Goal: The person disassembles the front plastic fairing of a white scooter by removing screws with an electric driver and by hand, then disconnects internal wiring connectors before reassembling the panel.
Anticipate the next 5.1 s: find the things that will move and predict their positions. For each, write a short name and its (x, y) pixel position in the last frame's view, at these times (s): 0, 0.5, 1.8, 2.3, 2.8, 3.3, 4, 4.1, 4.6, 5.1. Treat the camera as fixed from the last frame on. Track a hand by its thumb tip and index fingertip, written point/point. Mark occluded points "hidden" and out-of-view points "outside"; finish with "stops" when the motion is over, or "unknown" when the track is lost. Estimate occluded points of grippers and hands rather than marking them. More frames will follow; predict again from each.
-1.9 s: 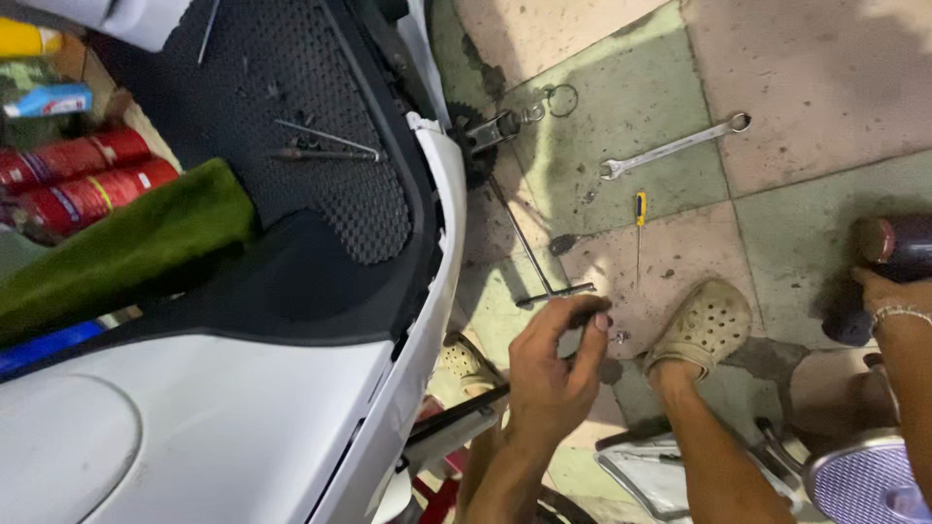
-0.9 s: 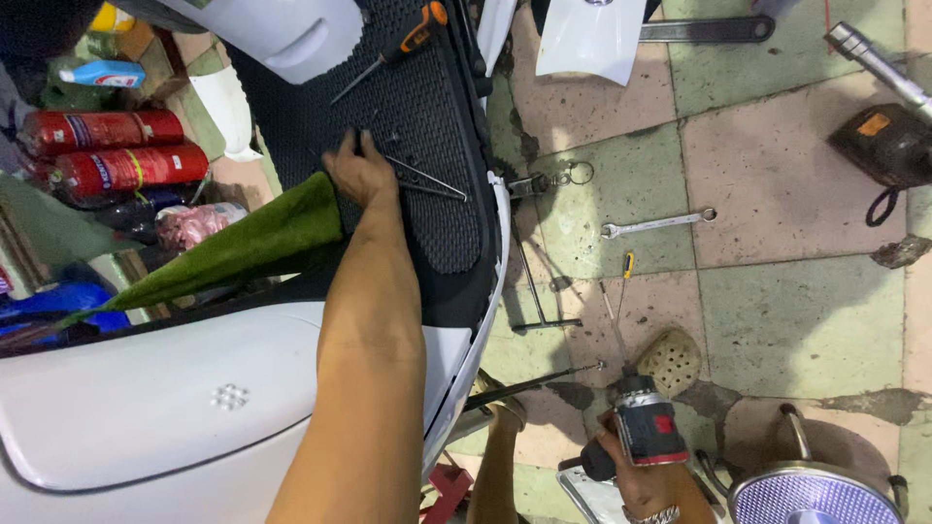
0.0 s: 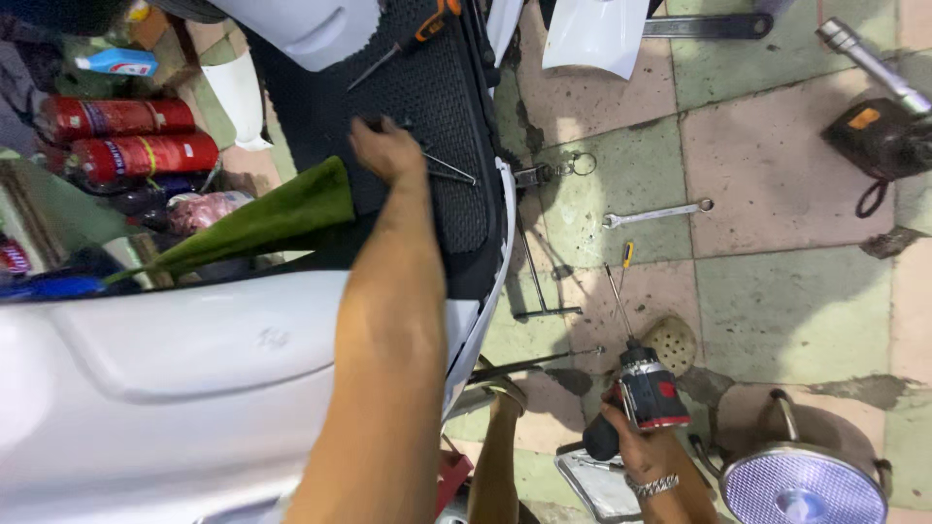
red and black cordless driver: (648, 396) outside outside outside outside outside outside outside outside outside
left hand: (387, 120)/(372, 120) (575, 520)/(591, 458) outside outside outside outside outside outside outside outside
right hand: (605, 413)/(612, 402) outside outside outside outside outside outside outside outside outside

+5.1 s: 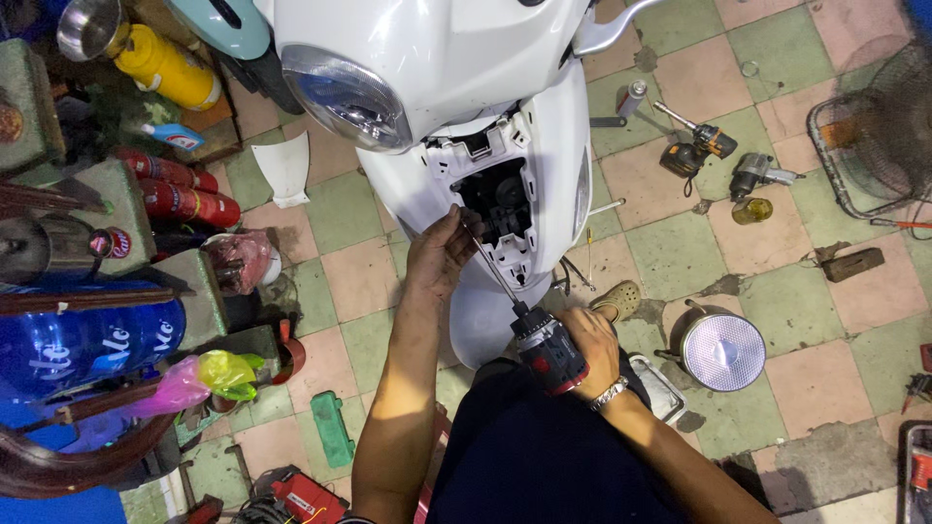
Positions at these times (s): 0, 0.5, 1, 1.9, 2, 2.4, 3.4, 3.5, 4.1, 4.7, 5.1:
red and black cordless driver: (550, 351) (516, 312) (499, 284) (491, 277) (493, 274) (502, 269) (625, 303) (662, 304) (755, 174) (619, 127) (571, 150)
left hand: (452, 213)/(463, 215) (455, 178)/(461, 185) (459, 164)/(448, 155) (457, 159)/(455, 173) (455, 157)/(454, 171) (454, 155)/(456, 177) (550, 239)/(548, 246) (573, 251)/(570, 257) (715, 216)/(705, 225) (643, 191)/(638, 196) (570, 190)/(555, 200)
right hand: (547, 346)/(556, 315) (504, 334)/(515, 298) (497, 290)/(507, 262) (496, 278)/(505, 247) (499, 275)/(507, 246) (509, 270)/(516, 239) (637, 323)/(635, 275) (667, 314)/(662, 269) (770, 214)/(768, 199) (638, 147)/(617, 141) (597, 169)/(579, 162)

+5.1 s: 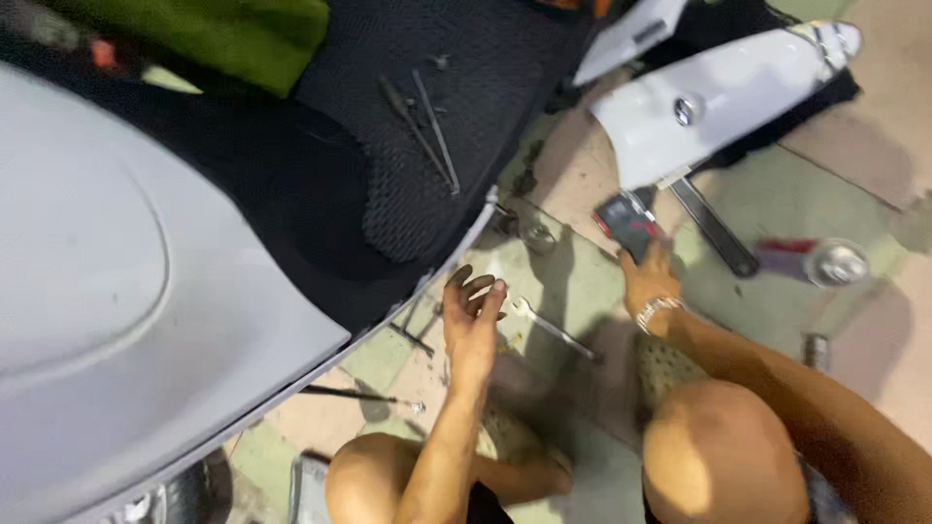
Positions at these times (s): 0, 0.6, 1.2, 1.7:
red and black cordless driver: (629, 226) (604, 269) stops
left hand: (500, 296)/(476, 278) (415, 303)/(366, 306) (404, 311)/(375, 314) (361, 350)/(307, 341)
right hand: (630, 290)/(624, 252) (451, 256)/(487, 210) (449, 245)/(469, 231) (374, 386)/(311, 309)

